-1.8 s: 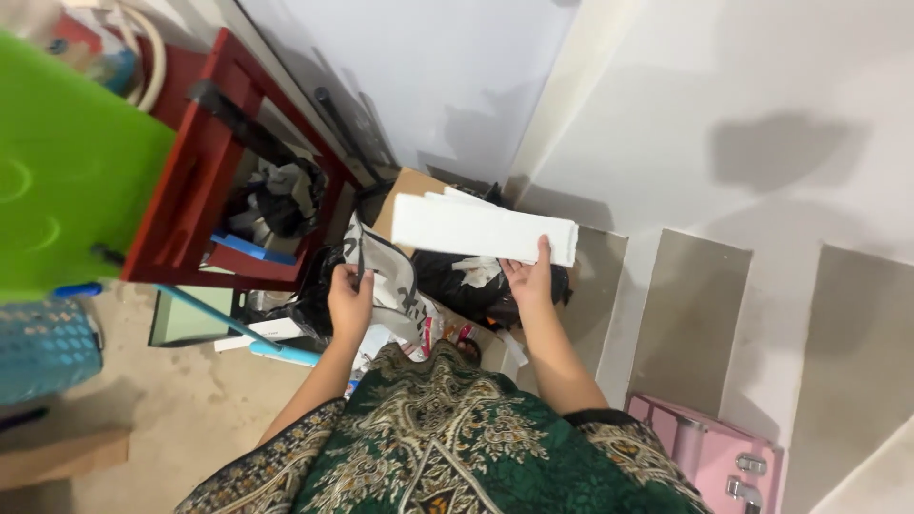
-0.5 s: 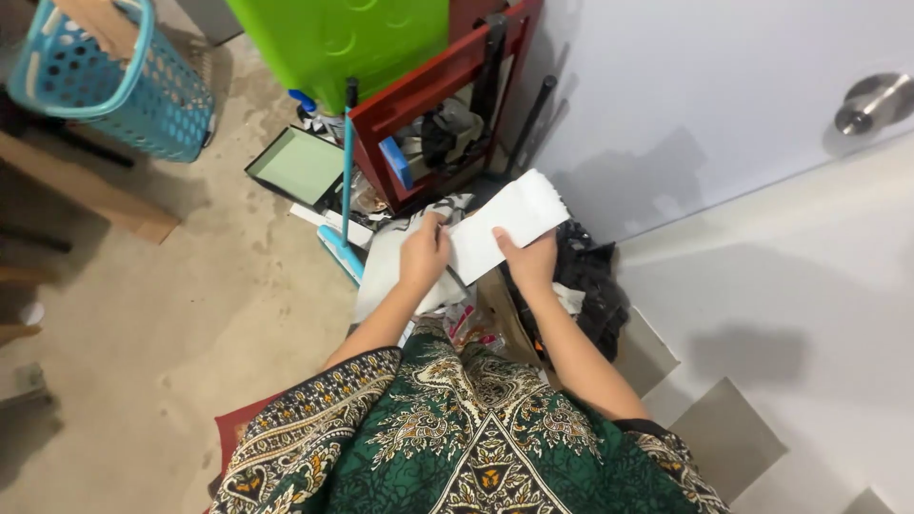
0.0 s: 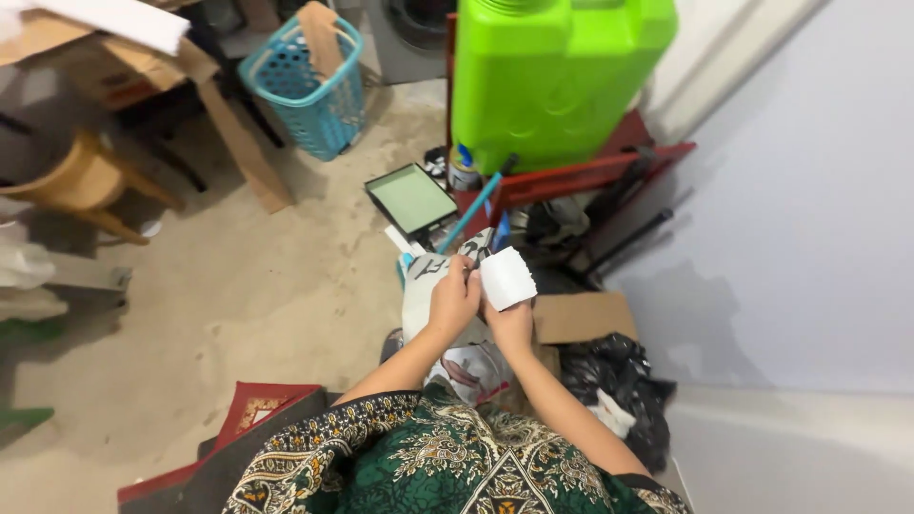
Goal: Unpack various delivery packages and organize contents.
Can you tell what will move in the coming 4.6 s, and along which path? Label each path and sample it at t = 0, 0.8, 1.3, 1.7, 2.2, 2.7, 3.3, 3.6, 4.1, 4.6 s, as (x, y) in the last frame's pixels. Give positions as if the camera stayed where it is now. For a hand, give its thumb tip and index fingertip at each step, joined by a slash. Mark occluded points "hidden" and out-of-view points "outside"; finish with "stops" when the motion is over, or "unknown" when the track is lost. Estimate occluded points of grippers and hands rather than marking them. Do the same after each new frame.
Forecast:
bundle of short white foam pieces: (507, 278) (255, 161) (163, 164) (130, 119) (98, 119) (34, 122) (6, 137) (16, 123) outside outside
white SHEIN drawstring bag: (428, 293) (218, 194) (119, 181) (62, 119) (68, 120) (17, 126) outside outside outside outside
left hand: (476, 273)/(470, 266) (243, 183)/(239, 185) (145, 184)/(143, 186) (75, 135)/(67, 131) (33, 107)/(28, 110) outside outside outside outside outside
right hand: (481, 291)/(500, 278) (246, 184)/(271, 138) (170, 181)/(178, 158) (144, 122)/(157, 102) (67, 70)/(68, 74) outside outside outside outside outside

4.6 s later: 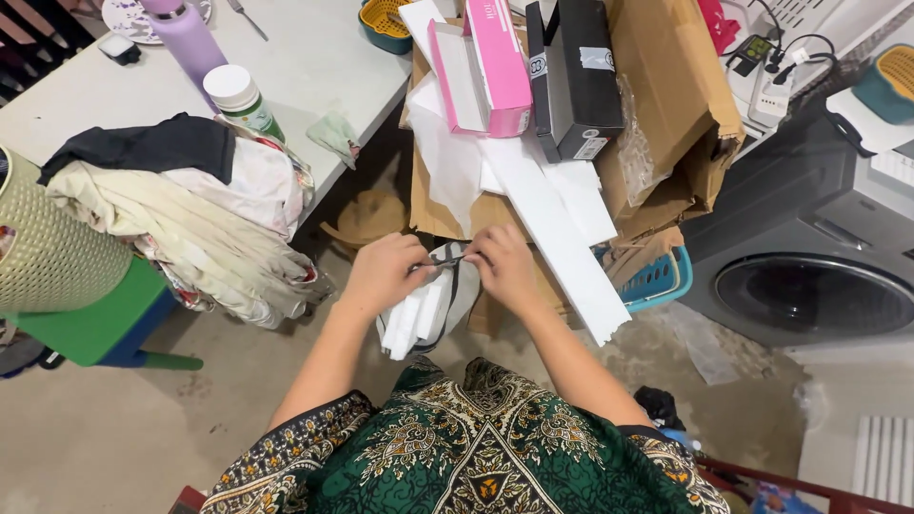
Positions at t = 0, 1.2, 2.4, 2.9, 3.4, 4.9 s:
bundle of short white foam pieces: (417, 314) (433, 281) (420, 272) (418, 279) (419, 288) (443, 276)
white SHEIN drawstring bag: (443, 297) (441, 313) (416, 301) (420, 317) (404, 325) (408, 301)
left hand: (432, 272)/(422, 267) (378, 282)/(368, 279) (377, 258)/(379, 252) (380, 272)/(378, 258) (397, 275)/(393, 272) (399, 255)/(391, 258)
right hand: (467, 257)/(471, 252) (483, 255)/(488, 254) (468, 275)/(461, 257) (464, 246)/(465, 245) (441, 271)/(443, 262) (513, 244)/(544, 208)

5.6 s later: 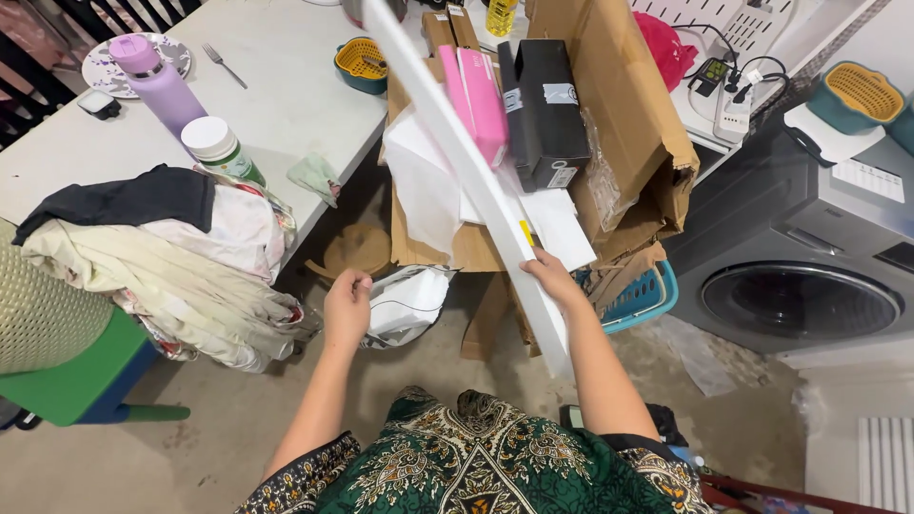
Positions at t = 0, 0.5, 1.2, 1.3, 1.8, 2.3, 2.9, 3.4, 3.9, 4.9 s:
bundle of short white foam pieces: (416, 300) (427, 326) (396, 354) (395, 358) (398, 376) (395, 399) (395, 396) (375, 379) (358, 410) (364, 365)
white SHEIN drawstring bag: (396, 314) (388, 339) (372, 339) (375, 345) (387, 361) (399, 387) (399, 384) (389, 363) (384, 389) (351, 341)
long white foam strip: (474, 178) (454, 195) (275, 193) (273, 193) (297, 166) (347, 161) (311, 167) (306, 246) (368, 240) (495, 250)
left hand: (368, 280)/(366, 280) (398, 281)/(395, 275) (385, 281)/(381, 276) (388, 284)/(382, 281) (403, 300)/(396, 299) (423, 325)/(424, 315) (420, 318)/(414, 294) (382, 295)/(371, 286) (397, 324)/(395, 303) (357, 307)/(339, 299)
right hand: (523, 264)/(520, 249) (494, 286)/(486, 269) (449, 311)/(454, 306) (447, 312)/(455, 305) (445, 297)/(454, 288) (427, 271)/(424, 248) (418, 304)/(428, 255) (428, 324)/(438, 296) (454, 264)/(475, 244) (513, 261)/(528, 226)

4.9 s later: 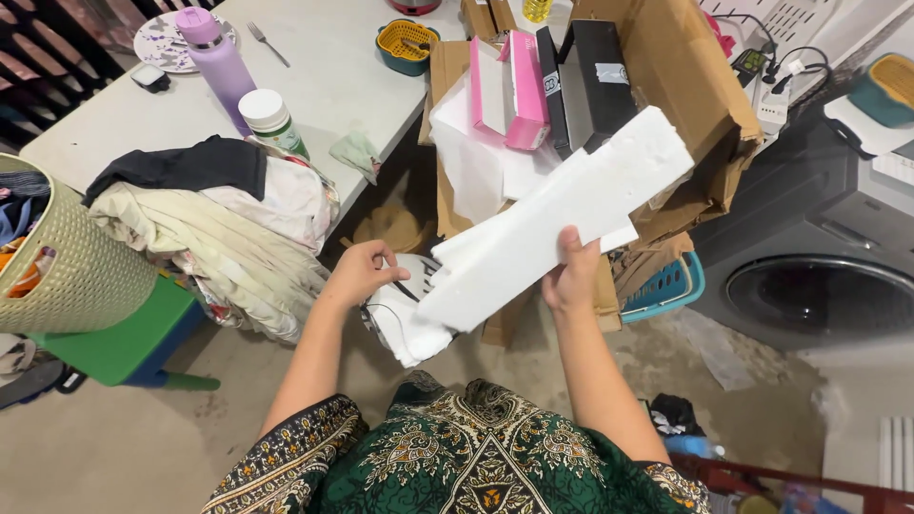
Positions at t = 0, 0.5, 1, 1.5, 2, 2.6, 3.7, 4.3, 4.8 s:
bundle of short white foam pieces: (411, 334) (410, 312) hidden hidden hidden hidden (561, 134) (569, 136) (539, 139)
white SHEIN drawstring bag: (400, 310) (381, 323) (382, 327) (347, 318) (330, 334) (388, 143) (477, 118) (508, 108) (499, 103)
long white foam strip: (550, 224) (531, 247) (491, 265) (507, 244) (500, 223) (576, 229) (598, 67) (626, 82) (602, 111)
left hand: (406, 278)/(388, 269) (380, 286)/(374, 282) (374, 287)/(374, 274) (389, 301)/(384, 298) (420, 293)/(412, 289) (460, 184)/(462, 176) (523, 102)/(526, 102) (547, 141)/(559, 104) (552, 129)/(540, 79)
right hand: (571, 233)/(580, 203) (544, 257)/(554, 245) (524, 263)/(513, 257) (526, 242)/(548, 229) (507, 237)/(536, 224) (581, 247)/(569, 233) (584, 35)/outside (606, 46)/(636, 5) (555, 94)/(571, 53)

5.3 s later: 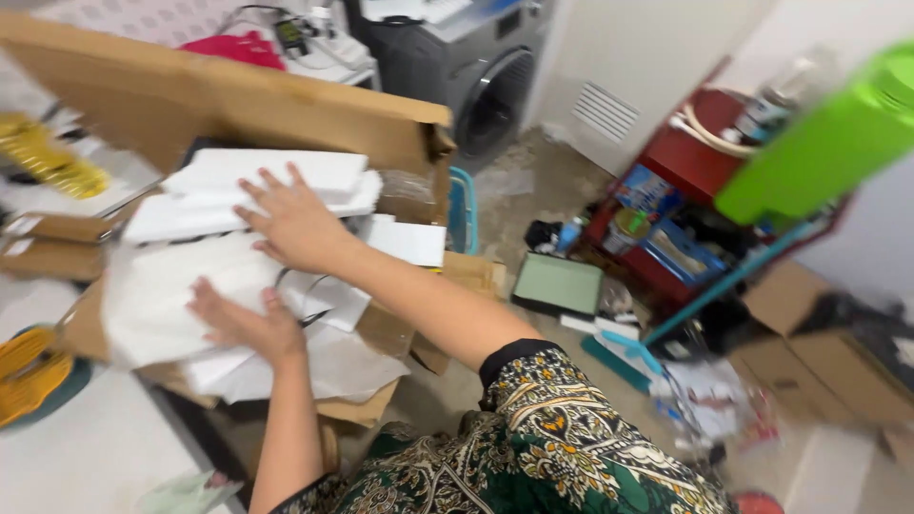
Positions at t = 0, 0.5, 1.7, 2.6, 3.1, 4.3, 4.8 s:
black plastic garbage bag: hidden hidden (891, 197) (852, 173) outside outside outside
left hand: (270, 287)/(201, 283) (432, 277)/(374, 249) (748, 307)/(734, 303) (768, 281)/(764, 284) (840, 270)/(824, 259) outside/(911, 243) outside
right hand: (260, 251)/(234, 208) (440, 274)/(445, 225) (792, 325)/(800, 313) (811, 199)/(809, 189) (871, 234)/(876, 226) outside outside

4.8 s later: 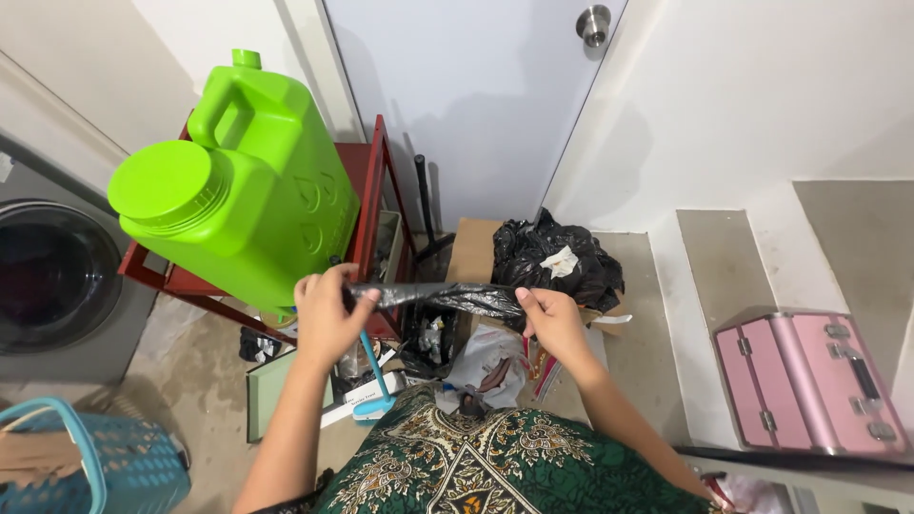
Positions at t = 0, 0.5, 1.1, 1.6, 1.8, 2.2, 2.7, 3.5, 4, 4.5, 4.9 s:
black plastic garbage bag: (436, 298) (483, 313) (513, 310) (458, 328) (450, 345) (428, 359) (409, 285) (373, 153) (369, 177) (312, 291) (230, 352)
left hand: (376, 291)/(353, 270) (496, 326)/(488, 294) (429, 289)/(437, 285) (443, 297)/(446, 300) (439, 305)/(436, 313) (444, 291)/(441, 317) (380, 260)/(388, 288) (330, 291)/(318, 280) (334, 321)/(329, 315) (388, 326)/(328, 308) outside
right hand: (520, 290)/(528, 321) (512, 299)/(515, 325) (595, 287)/(600, 289) (493, 318)/(491, 289) (477, 310)/(482, 315) (447, 322)/(456, 329) (643, 186)/(632, 198) (365, 133)/(367, 134) (367, 147)/(370, 152) (324, 248)/(303, 261) (268, 246)/(229, 263)

